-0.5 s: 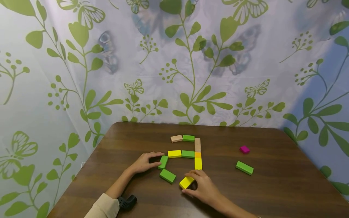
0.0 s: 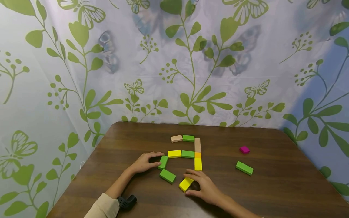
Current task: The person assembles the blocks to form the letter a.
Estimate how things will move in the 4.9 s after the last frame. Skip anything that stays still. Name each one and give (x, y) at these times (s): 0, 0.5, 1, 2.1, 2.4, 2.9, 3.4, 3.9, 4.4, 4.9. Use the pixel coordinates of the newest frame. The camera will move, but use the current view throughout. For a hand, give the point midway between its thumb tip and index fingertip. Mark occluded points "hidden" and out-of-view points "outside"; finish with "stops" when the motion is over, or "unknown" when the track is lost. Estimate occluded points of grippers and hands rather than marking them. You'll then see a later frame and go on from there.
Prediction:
small magenta block: (245, 150) (245, 150) (245, 150) (245, 149) (245, 149) (232, 151) (203, 176) (199, 181) (196, 179) (196, 177)
right hand: (187, 185) (187, 181) (187, 181) (229, 144) (244, 148) (234, 151) (205, 177) (201, 183) (200, 180) (199, 179)

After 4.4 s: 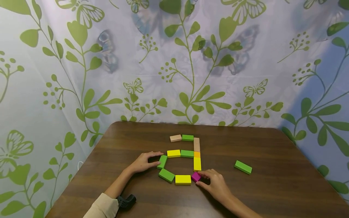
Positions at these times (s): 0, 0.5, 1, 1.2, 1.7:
right hand: (199, 179) (198, 178) (199, 178) (205, 174) (242, 165)

